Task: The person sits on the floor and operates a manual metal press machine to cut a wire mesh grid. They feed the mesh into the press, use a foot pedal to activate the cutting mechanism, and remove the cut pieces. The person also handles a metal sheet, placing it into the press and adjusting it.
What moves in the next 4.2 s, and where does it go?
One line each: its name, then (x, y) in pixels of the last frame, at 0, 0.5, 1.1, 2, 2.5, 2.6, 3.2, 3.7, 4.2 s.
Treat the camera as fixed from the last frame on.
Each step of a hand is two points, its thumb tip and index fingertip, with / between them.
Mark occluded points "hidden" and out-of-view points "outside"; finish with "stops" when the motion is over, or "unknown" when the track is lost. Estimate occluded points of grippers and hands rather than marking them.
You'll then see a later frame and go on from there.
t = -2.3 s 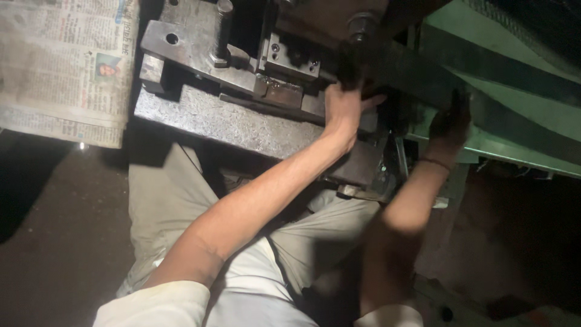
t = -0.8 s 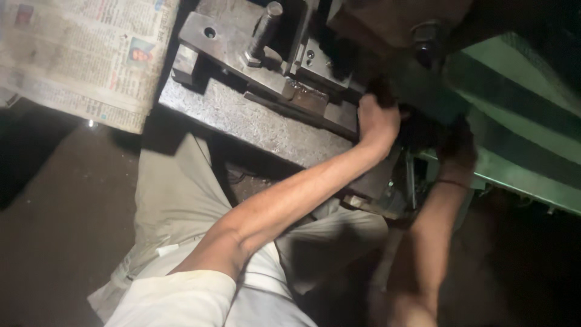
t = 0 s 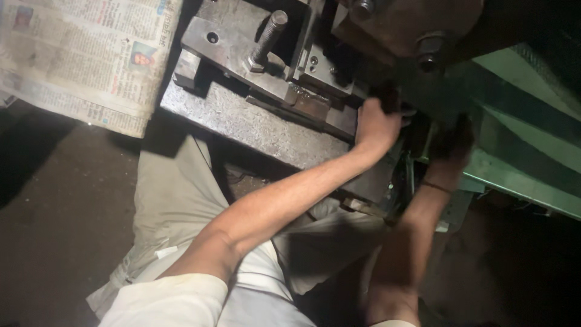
long dark metal strip: (468, 114) (462, 102) (457, 106) (464, 113) (485, 126) (483, 126) (479, 119) (482, 121) (476, 116)
left hand: (402, 103)/(391, 106) (380, 87)/(383, 101) (369, 95)/(376, 104) (344, 100)/(342, 98) (366, 95)/(370, 89) (366, 96)/(371, 91) (359, 94)/(366, 92) (366, 96)/(374, 89) (365, 89)/(372, 90)
right hand: (444, 122)/(459, 109) (431, 119)/(448, 105) (430, 120)/(442, 110) (426, 119)/(443, 104) (433, 124)/(458, 110) (429, 125)/(457, 110) (427, 124)/(449, 108) (432, 123)/(462, 109) (427, 118)/(452, 102)

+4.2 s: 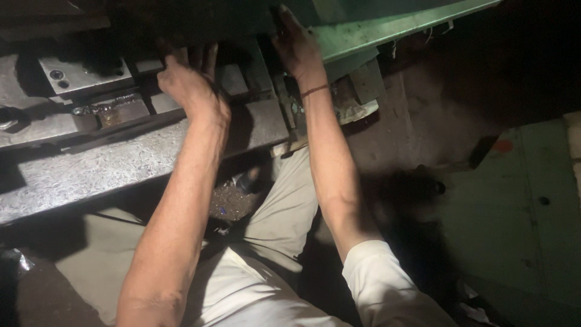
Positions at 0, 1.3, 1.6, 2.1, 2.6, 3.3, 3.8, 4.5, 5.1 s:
long dark metal strip: (300, 9) (316, 7) (311, 9) (319, 14) (313, 19) (316, 13) (319, 21) (309, 21) (305, 19)
left hand: (167, 50)/(182, 47) (183, 54)/(200, 60) (181, 50)/(201, 56) (188, 50)/(199, 42) (203, 46)/(203, 39) (214, 159)/(222, 146) unknown
right hand: (277, 38)/(284, 9) (307, 13)/(301, 5) (302, 14)/(296, 7) (311, 22)/(299, 13) (310, 30)/(311, 18) (317, 31)/(317, 16) (317, 40)/(316, 22) (284, 35)/(275, 26) (287, 33)/(278, 29)

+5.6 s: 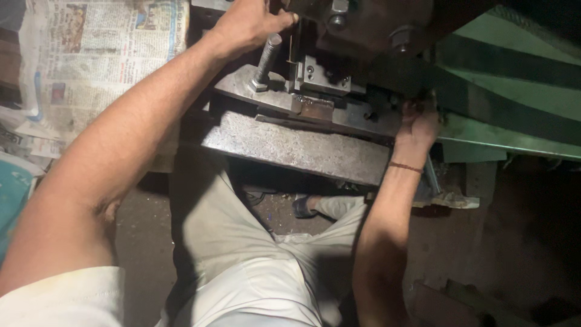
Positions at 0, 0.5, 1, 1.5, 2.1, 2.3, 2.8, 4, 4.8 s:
left hand: (293, 20)/(284, 12) (286, 27)/(286, 5) (288, 28)/(282, 18) (283, 22)/(286, 15) (279, 23)/(278, 5) (283, 24)/(286, 14) (296, 32)/(291, 1) (294, 39)/(296, 12) (292, 35)/(301, 15)

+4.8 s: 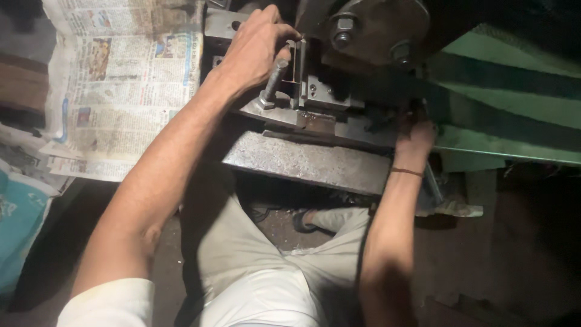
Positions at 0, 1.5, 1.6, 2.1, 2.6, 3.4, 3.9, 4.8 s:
left hand: (287, 53)/(294, 34) (291, 59)/(289, 35) (292, 58)/(293, 28) (273, 46)/(289, 24) (287, 61)/(291, 28) (292, 54)/(289, 26) (295, 65)/(291, 36) (295, 64)/(298, 28)
right hand: (423, 104)/(419, 96) (432, 107)/(427, 96) (431, 108)/(425, 97) (406, 109)/(417, 98) (427, 103)/(425, 94) (423, 99)/(420, 93) (431, 103)/(425, 94) (426, 102)/(423, 96)

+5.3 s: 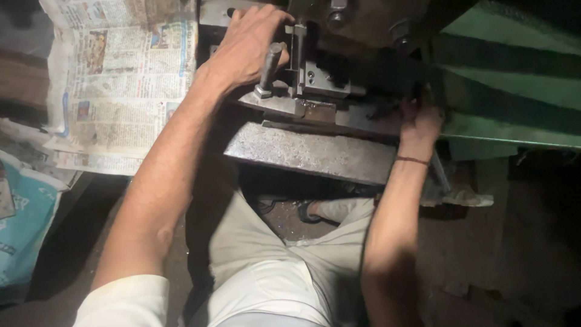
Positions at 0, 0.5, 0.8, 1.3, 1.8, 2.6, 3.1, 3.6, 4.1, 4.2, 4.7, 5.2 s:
left hand: (283, 55)/(287, 17) (288, 50)/(287, 14) (288, 49)/(283, 11) (287, 57)/(281, 19) (287, 55)/(281, 20) (277, 59)/(281, 18) (284, 53)/(280, 17) (284, 50)/(277, 13) (281, 60)/(278, 26) (284, 58)/(281, 25) (290, 58)/(289, 19) (284, 56)/(285, 15)
right hand: (428, 96)/(428, 84) (427, 92)/(423, 83) (427, 94)/(423, 85) (426, 99)/(426, 89) (412, 98)/(424, 84) (423, 96)/(422, 88) (416, 94)/(419, 85) (420, 94)/(419, 88) (437, 100)/(428, 87) (437, 97)/(429, 85) (428, 96)/(425, 90) (431, 101)/(427, 92)

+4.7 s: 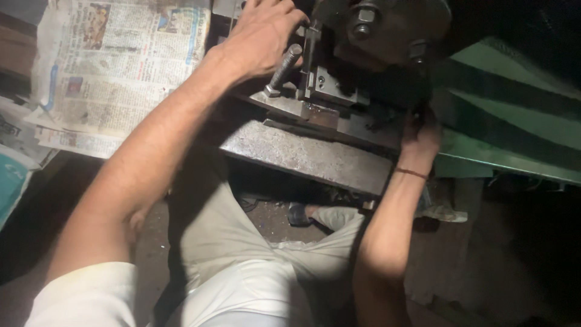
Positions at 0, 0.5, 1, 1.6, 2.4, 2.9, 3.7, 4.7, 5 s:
long dark metal strip: (439, 108) (440, 105) (437, 101) (437, 100) (440, 98) (432, 100) (436, 99) stops
right hand: (428, 106)/(425, 99) (430, 110)/(427, 101) (428, 108)/(425, 98) (426, 106)/(426, 99) (419, 104)/(432, 94) (428, 104)/(426, 97) (433, 102)/(429, 93) (440, 112)/(434, 98) (435, 109)/(438, 96)

